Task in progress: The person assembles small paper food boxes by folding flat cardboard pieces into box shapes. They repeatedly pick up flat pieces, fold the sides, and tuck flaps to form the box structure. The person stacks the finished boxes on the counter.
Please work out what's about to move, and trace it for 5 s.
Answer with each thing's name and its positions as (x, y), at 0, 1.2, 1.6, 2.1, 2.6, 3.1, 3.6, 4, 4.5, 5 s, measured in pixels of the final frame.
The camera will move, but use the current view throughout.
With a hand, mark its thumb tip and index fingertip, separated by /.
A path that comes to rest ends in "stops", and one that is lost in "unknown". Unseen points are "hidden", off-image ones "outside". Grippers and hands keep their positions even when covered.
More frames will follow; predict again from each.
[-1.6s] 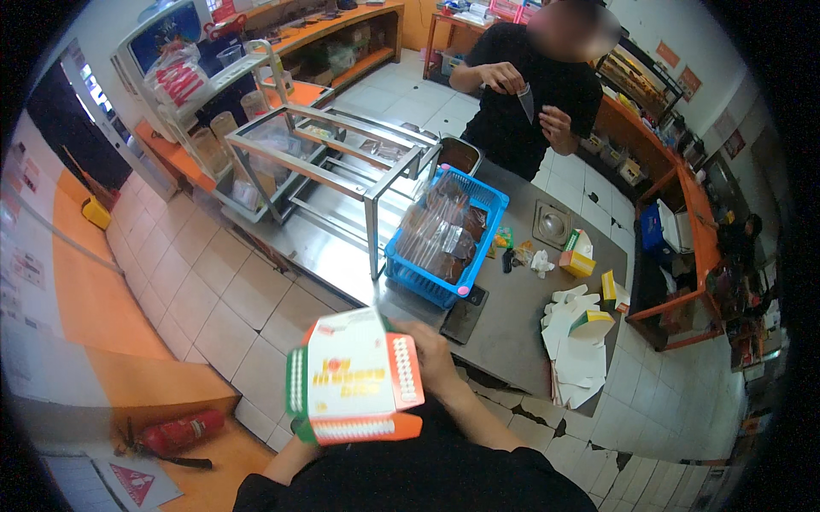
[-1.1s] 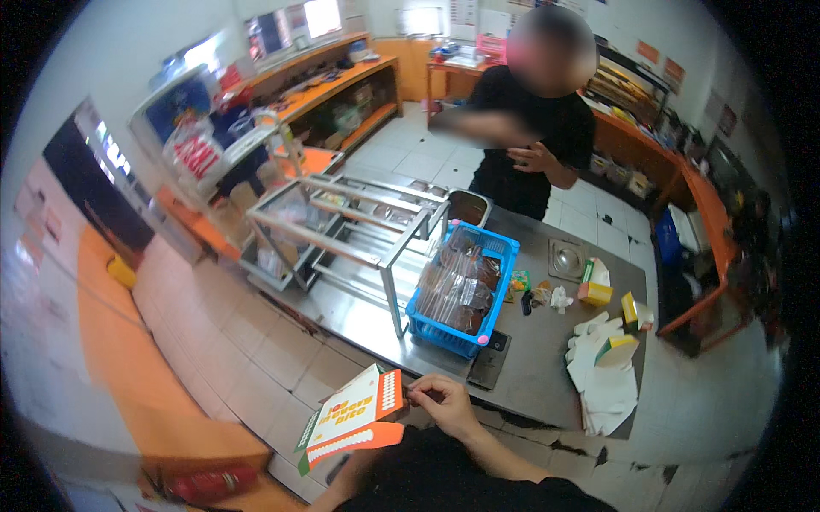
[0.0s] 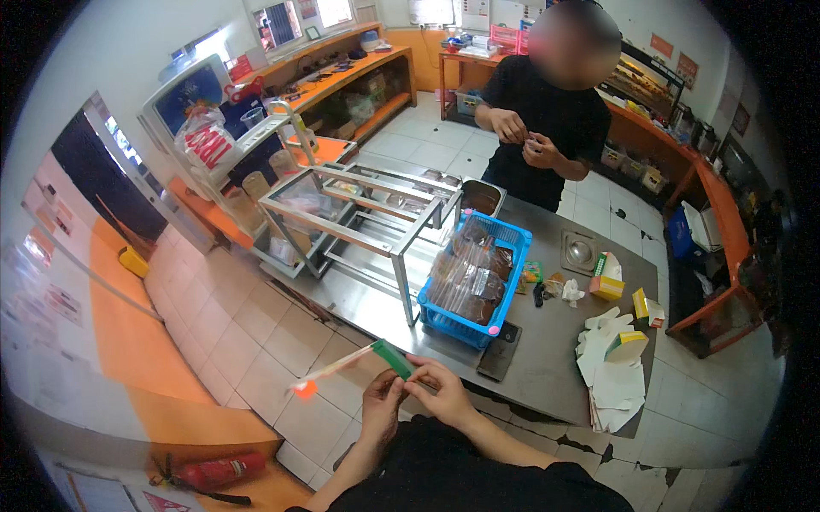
orange, green and yellow paper food box: (355, 362) (345, 366) (362, 362) (357, 373) (337, 419) (407, 445) (492, 479) (508, 482) (516, 434) (386, 410)
left hand: (398, 380)/(400, 371) (389, 379)/(387, 369) (393, 382)/(390, 376) (395, 394)/(388, 385) (376, 419)/(351, 398) (445, 438)/(428, 420) (516, 471)/(504, 452) (524, 476)/(516, 455) (519, 472)/(519, 457) (402, 412)/(412, 408)
right hand: (410, 384)/(411, 378) (399, 391)/(398, 376) (403, 391)/(401, 379) (402, 396)/(398, 387) (375, 403)/(360, 385) (460, 427)/(450, 413) (525, 476)/(523, 470) (541, 487)/(540, 480) (535, 444)/(548, 435) (441, 472)/(421, 425)

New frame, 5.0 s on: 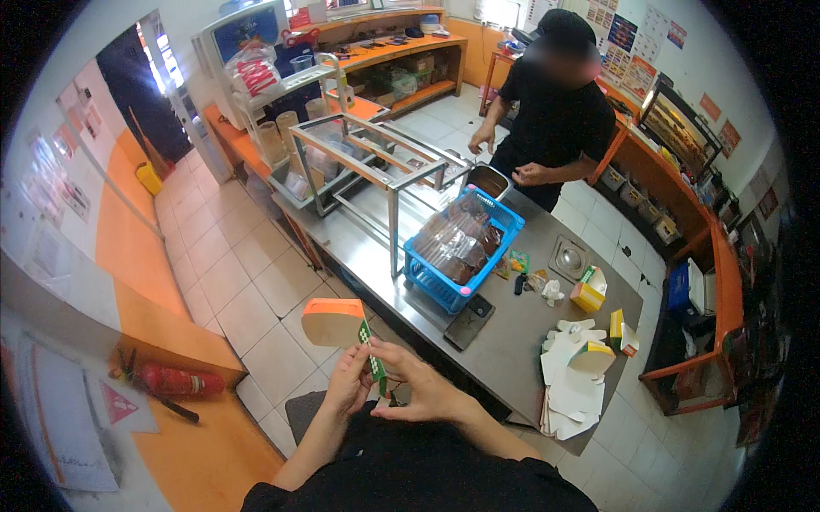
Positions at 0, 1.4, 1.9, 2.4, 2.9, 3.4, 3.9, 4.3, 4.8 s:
orange, green and yellow paper food box: (346, 333) (319, 300) (316, 305) (312, 319) (314, 309) (313, 318) (315, 310) (309, 323) (305, 336)
left hand: (360, 344)/(371, 344) (373, 328)/(361, 308) (369, 330)/(357, 314) (365, 339)/(353, 323) (366, 343)/(355, 330) (365, 343)/(355, 332) (366, 345)/(352, 337) stops
right hand: (379, 406)/(372, 349) (386, 316)/(382, 314) (383, 330)/(383, 327) (379, 343)/(381, 342) (376, 340)/(379, 339) (375, 348)/(378, 344) (375, 348)/(378, 337) (376, 349)/(378, 341) (374, 353)/(377, 345)

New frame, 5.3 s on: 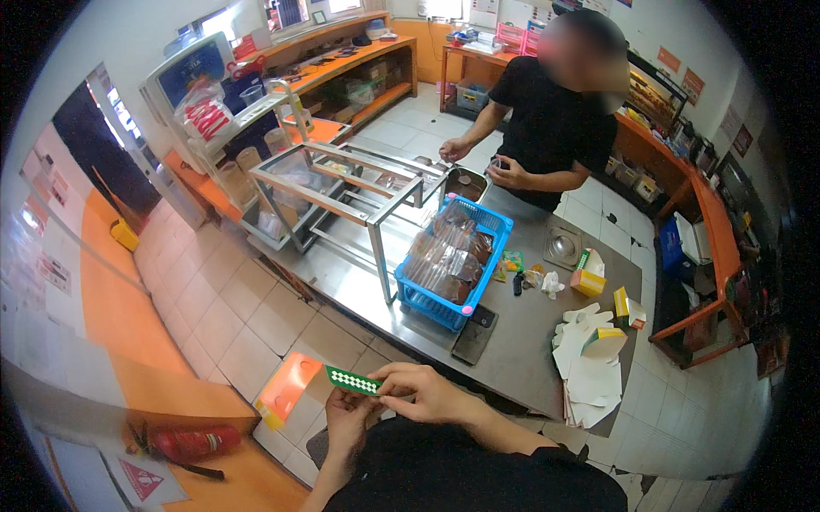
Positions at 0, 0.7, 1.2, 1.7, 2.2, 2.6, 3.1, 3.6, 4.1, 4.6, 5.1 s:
orange, green and yellow paper food box: (315, 387) (317, 360) (335, 342) (333, 346) (329, 379) (338, 382) (341, 381) (400, 412) (405, 416) (416, 399) (444, 399)
left hand: (374, 392)/(363, 384) (372, 392)/(363, 370) (386, 395)/(362, 365) (372, 390)/(367, 379) (353, 380)/(348, 380) (367, 390)/(360, 384) (363, 386)/(357, 373) (363, 389)/(358, 377) (363, 387)/(381, 387) (388, 371)/(396, 376) (434, 377)/(439, 378)
right hand: (385, 402)/(382, 397) (383, 386)/(381, 378) (395, 370)/(393, 363) (380, 400)/(373, 351) (372, 393)/(366, 380) (381, 396)/(373, 386) (380, 403)/(375, 391) (406, 389)/(395, 374) (425, 389)/(414, 381) (428, 393)/(428, 366) (531, 345)/(537, 347)

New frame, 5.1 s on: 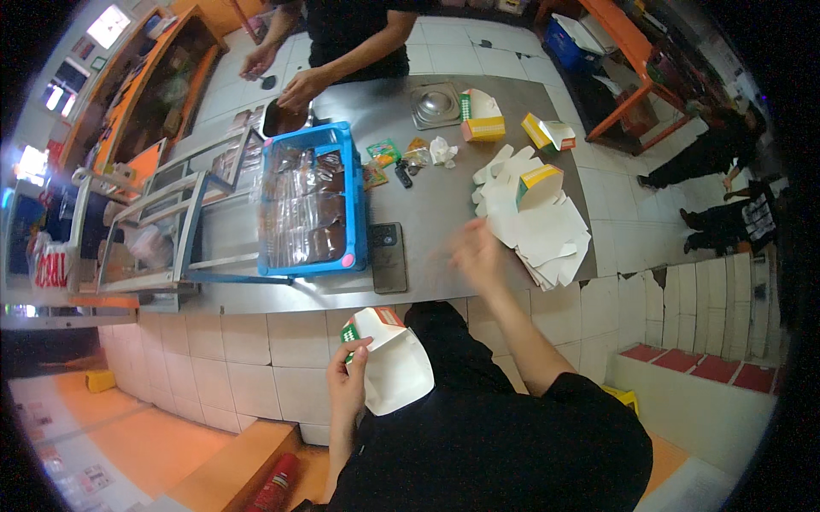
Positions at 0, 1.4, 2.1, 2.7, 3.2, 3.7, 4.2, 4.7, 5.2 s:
orange, green and yellow paper food box: (388, 360) (413, 243) (411, 203) (405, 138) (362, 132) (403, 131) (442, 143) (439, 145) (410, 162)
partly folded paper food box: (538, 189) (418, 191) (463, 211) (440, 201) (422, 194) stops
orange, green and yellow paper food box: (482, 116) (513, 94) (551, 171) (460, 155) (421, 160) (445, 187) (457, 201) (457, 215) (464, 203)
left hand: (363, 346)/(371, 341) (408, 212)/(399, 204) (441, 229)/(418, 210) (405, 145)/(408, 149) (404, 181)/(377, 147) (420, 189)/(406, 157) (416, 208)/(422, 189) (422, 204)/(430, 202) (444, 213)/(437, 191)
right hand: (451, 240)/(461, 236) (491, 130)/(493, 118) (532, 212)/(530, 208) (482, 232)/(474, 226) (490, 170)/(487, 142) (460, 177)/(459, 140) (516, 137)/(480, 124) (486, 147)/(477, 137) (484, 144)/(485, 113)

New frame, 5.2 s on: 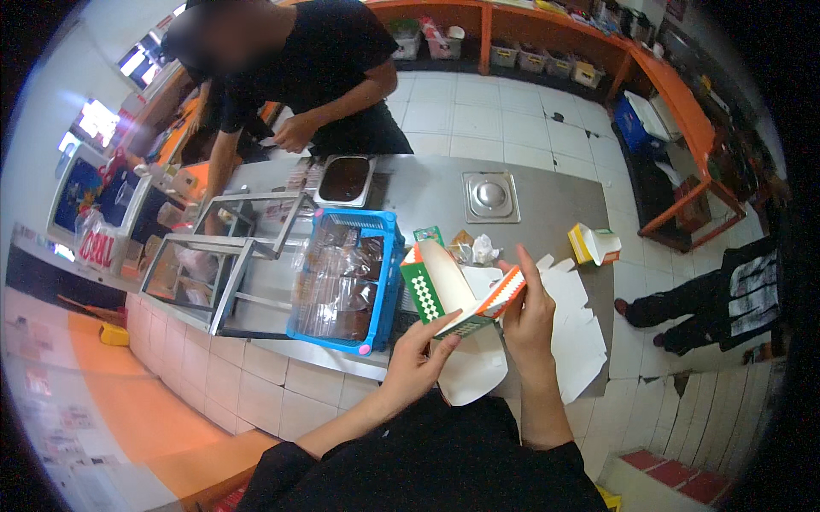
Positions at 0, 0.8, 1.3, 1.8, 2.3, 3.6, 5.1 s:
orange, green and yellow paper food box: (437, 284) (450, 295) (464, 310) (464, 301) (467, 312) (463, 364) (417, 321)
orange, green and yellow paper food box: (474, 335) (464, 357) (472, 363) (468, 362) (473, 355) (473, 370) (428, 321)
orange, green and yellow paper food box: (593, 244) (593, 244) (593, 244) (593, 244) (593, 244) (593, 244) (551, 200)
left hand: (455, 338)/(456, 314) (453, 342)/(446, 352) (460, 354)/(444, 359) (450, 351)/(443, 355) (454, 359)/(451, 325) (412, 316)/(426, 329) (394, 332)/(408, 338)
right hand: (510, 280)/(520, 247) (525, 295)/(507, 286) (524, 300)/(512, 321) (523, 309)/(507, 327) (525, 299)/(505, 309) (482, 341)/(474, 350) (574, 225)/(577, 228)

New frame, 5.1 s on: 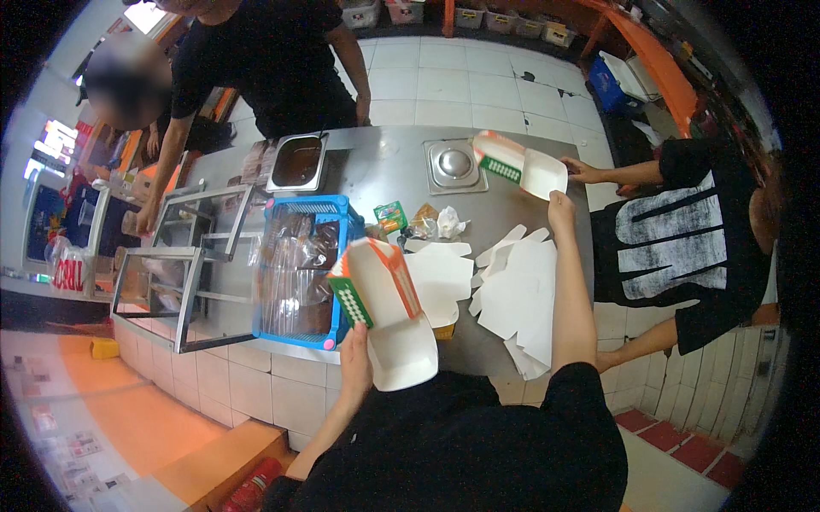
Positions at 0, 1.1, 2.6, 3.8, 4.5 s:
orange, green and yellow paper food box: (375, 314) (344, 251) (499, 191) (475, 248) (475, 248)
partly folded paper food box: (438, 282) (438, 282) (434, 284) (349, 435) (273, 459)
orange, green and yellow paper food box: (387, 314) (360, 254) (500, 189) (476, 246) (476, 246)
orange, green and yellow paper food box: (520, 165) (396, 264) (500, 185) (474, 242) (474, 242)
left hand: (357, 323)/(374, 325) (383, 296)/(377, 280) (420, 326)/(406, 301) (322, 427)/(322, 416) (299, 464)/(291, 461)
right hand: (547, 190)/(550, 193) (418, 349)/(417, 333) (513, 210)/(518, 207) (357, 421)/(341, 418) (306, 485)/(291, 486)

